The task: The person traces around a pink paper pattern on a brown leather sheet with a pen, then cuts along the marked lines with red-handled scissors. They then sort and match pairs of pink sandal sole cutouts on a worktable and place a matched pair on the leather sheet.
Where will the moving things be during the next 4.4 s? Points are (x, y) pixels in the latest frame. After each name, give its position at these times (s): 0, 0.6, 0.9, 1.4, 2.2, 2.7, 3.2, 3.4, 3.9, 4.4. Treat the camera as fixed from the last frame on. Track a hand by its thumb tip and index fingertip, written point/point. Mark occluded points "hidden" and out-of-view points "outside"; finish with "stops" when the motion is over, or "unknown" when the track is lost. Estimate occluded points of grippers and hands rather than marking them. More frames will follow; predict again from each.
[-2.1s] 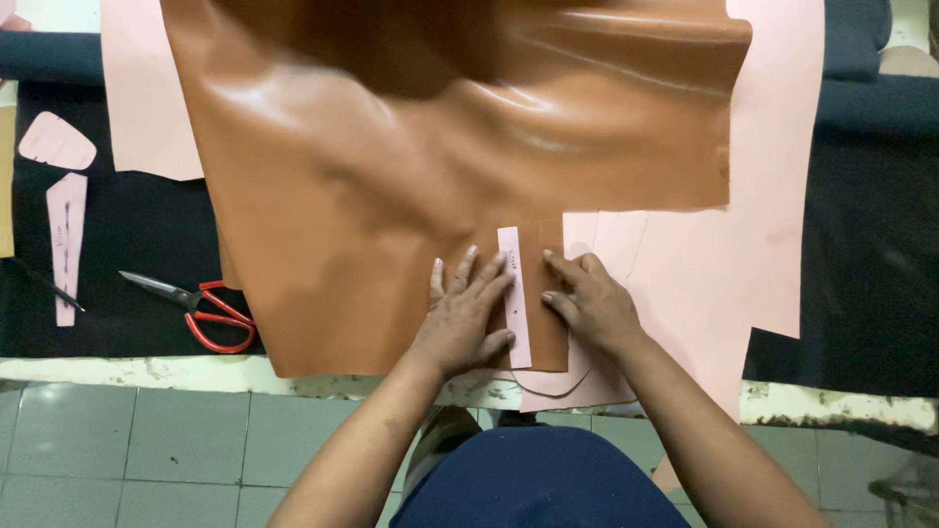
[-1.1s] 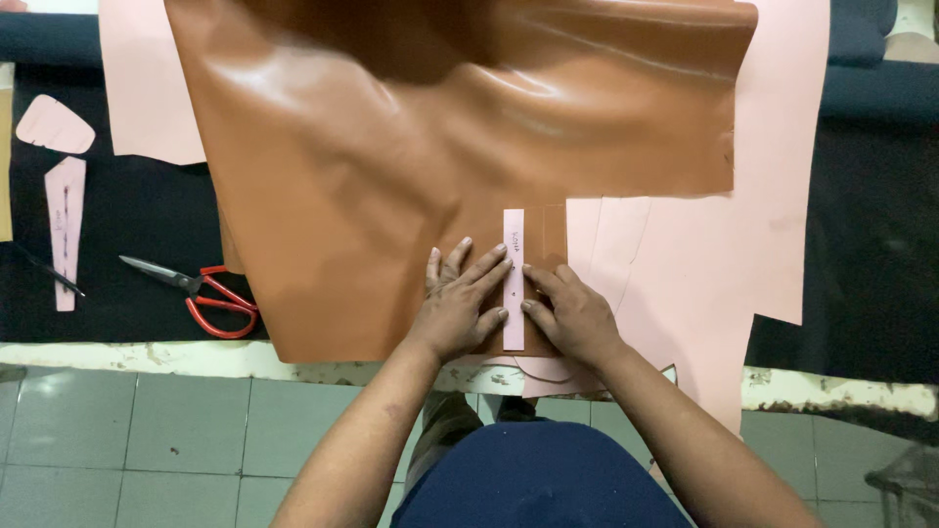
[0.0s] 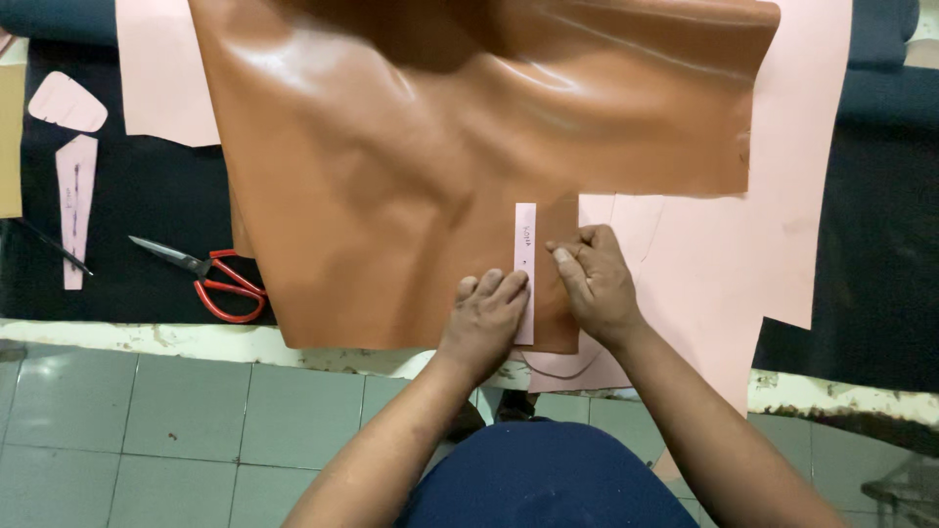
pink paper pattern strip: (524, 273) (527, 274) (527, 274) (527, 275) (528, 273) (511, 273) stops
thin yellow marking pen: (559, 245) (548, 207) (534, 209) (534, 327) (543, 320) (549, 294) (548, 296) (548, 296) (540, 300) (540, 298)
left hand: (515, 312)/(527, 292) (516, 305)/(527, 291) (522, 304)/(526, 288) (517, 308)/(520, 291) (527, 307)/(538, 286) (511, 318)/(519, 283) (500, 323)/(503, 270) stops
right hand: (560, 256)/(554, 245) (541, 212)/(537, 206) (534, 215)/(531, 207) (540, 327)/(538, 324) (553, 316)/(542, 314) (541, 317)/(543, 276) (540, 318)/(542, 278) (540, 319)/(542, 278) (537, 319)/(531, 281) (537, 317)/(531, 280)

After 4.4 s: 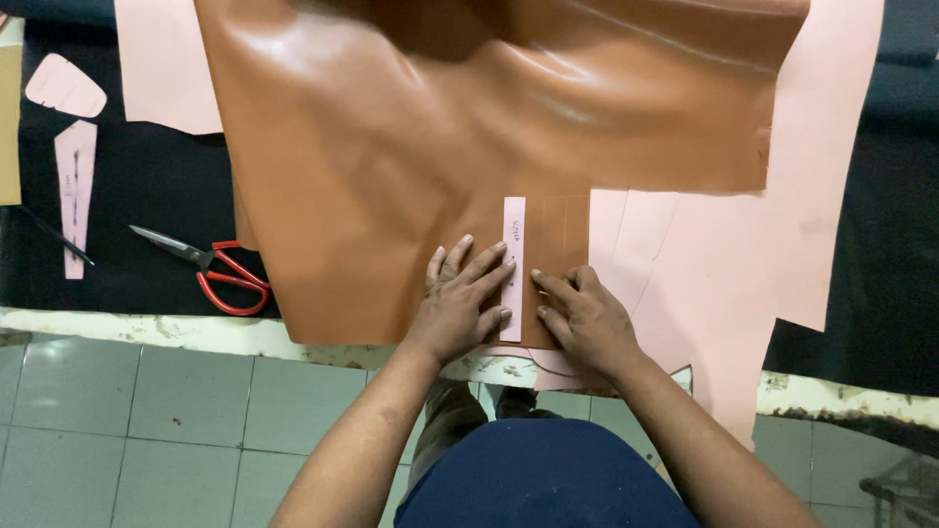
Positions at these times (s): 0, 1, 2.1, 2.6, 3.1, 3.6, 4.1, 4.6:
pink paper pattern strip: (514, 268) (520, 260) (525, 258) (522, 261) (523, 260) (495, 276) (472, 277) (263, 258)
thin yellow marking pen: (546, 293) (507, 318) (503, 285) (512, 240) (533, 184) (582, 225) hidden hidden
left hand: (505, 315)/(511, 265) (571, 326)/(566, 287) (563, 334)/(559, 312) (560, 297)/(537, 258) (543, 298)/(540, 297) (493, 311)/(489, 269) (484, 299)/(465, 283) (300, 278)/(289, 261)
right hand: (543, 312)/(537, 275) (516, 317)/(513, 312) (517, 293)/(517, 288) (524, 237)/(527, 235) (535, 185)/(539, 182) (595, 230)/(577, 224) (506, 291)/(498, 284) (390, 258)/(383, 260)

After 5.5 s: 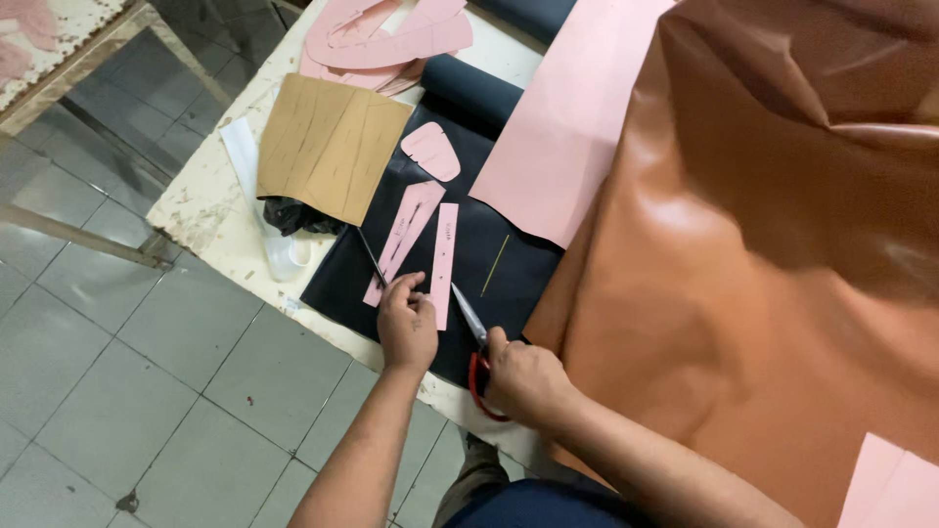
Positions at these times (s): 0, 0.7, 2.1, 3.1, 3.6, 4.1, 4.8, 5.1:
red-handled scissors: (483, 342) (803, 470) outside outside outside outside (713, 494) (717, 490)
large brown leather sheet: (770, 249) (770, 249) (694, 290) (691, 292) (691, 294) (696, 295) (712, 304) (716, 306)
left hand: (426, 296)/(424, 275) (572, 459)/(571, 466) (590, 453)/(593, 468) (628, 485)/(626, 498) (629, 488)/(627, 501) (633, 495)/(632, 512) stops
right hand: (490, 365)/(500, 348) (762, 499)/(768, 470) outside outside outside outside (668, 491)/(644, 500) (669, 486)/(649, 497)

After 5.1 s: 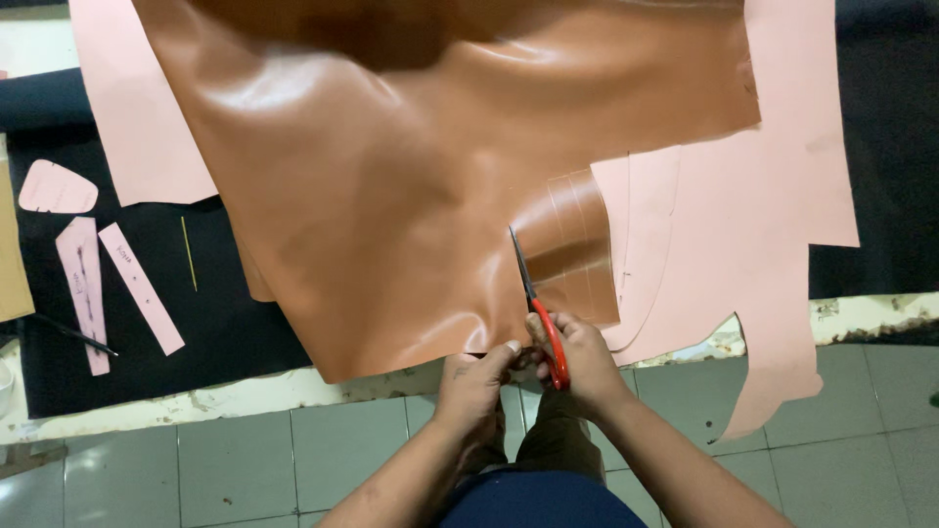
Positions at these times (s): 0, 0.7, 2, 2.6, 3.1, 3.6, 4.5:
red-handled scissors: (533, 296) (523, 252) (640, 206) (625, 193) (597, 192) (581, 193) (587, 196)
large brown leather sheet: (445, 142) (446, 143) (450, 122) (475, 115) (474, 106) (474, 99) (473, 96)
left hand: (515, 348)/(523, 355) (508, 355)/(516, 358) (604, 240)/(570, 229) (588, 235)/(591, 239) (589, 226)/(589, 237) (594, 230)/(594, 241) (570, 250)/(560, 253)
right hand: (531, 315)/(531, 334) (522, 268)/(526, 299) (663, 221)/(656, 227) (652, 204)/(663, 205) (623, 204)/(628, 200) (604, 197)/(607, 200) (610, 203)/(617, 203)

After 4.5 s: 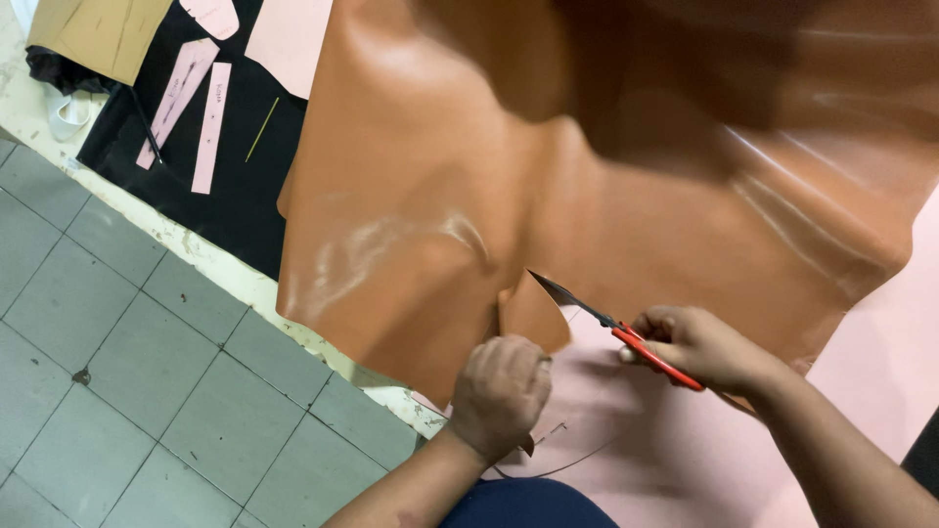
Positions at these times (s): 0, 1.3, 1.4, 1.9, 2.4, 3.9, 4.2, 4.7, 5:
red-handled scissors: (610, 324) (555, 402) (548, 404) (525, 355) (529, 344) (581, 365) (650, 347) (539, 311) (522, 326)
large brown leather sheet: (587, 169) (558, 168) (560, 173) (550, 171) (551, 171) (593, 127) stops
small brown leather piece: (525, 337) (534, 364) (534, 364) (534, 364) (534, 364) (553, 358) (554, 374) (295, 224) (152, 66)
left hand: (548, 362)/(538, 357) (427, 369)/(446, 352) (433, 358)/(446, 350) (419, 342)/(431, 335) (415, 346)/(427, 338) (482, 386)/(497, 349) (505, 373)/(526, 342) (338, 230)/(345, 178) (185, 66)/(185, 11)
right hand: (621, 347)/(631, 349) (534, 420)/(543, 418) (528, 423)/(526, 423) (527, 369)/(501, 374) (525, 355)/(508, 363) (554, 392)/(590, 385) (592, 386)/(626, 354) (507, 330)/(532, 305) (495, 319)/(526, 299)

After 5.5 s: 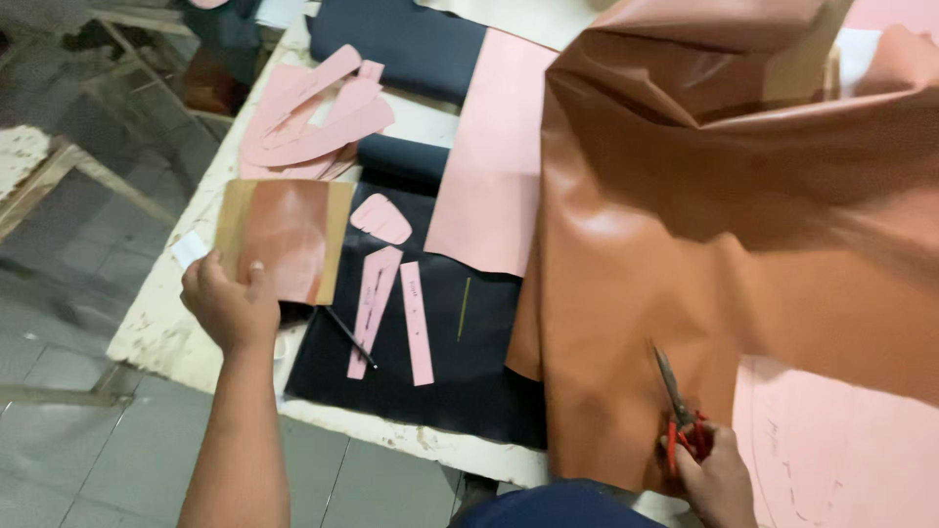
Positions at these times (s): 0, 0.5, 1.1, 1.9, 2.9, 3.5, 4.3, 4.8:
red-handled scissors: (682, 418) (771, 433) (904, 440) outside outside (773, 349) (862, 307) outside
large brown leather sheet: (734, 227) (706, 248) (704, 248) (703, 238) (685, 249) (713, 260) (672, 251) (677, 264)
left hand: (257, 257)/(220, 240) (516, 385)/(487, 346) (472, 373)/(460, 352) (490, 379)/(473, 341) (510, 378)/(460, 342) (518, 296)/(465, 258) (451, 213)/(401, 176) (599, 390)/(574, 329)
right hand: (668, 435)/(697, 422) (757, 457)/(791, 450) (859, 436)/(921, 452) outside outside (761, 371)/(792, 351) (824, 313)/(867, 306) (921, 291)/outside

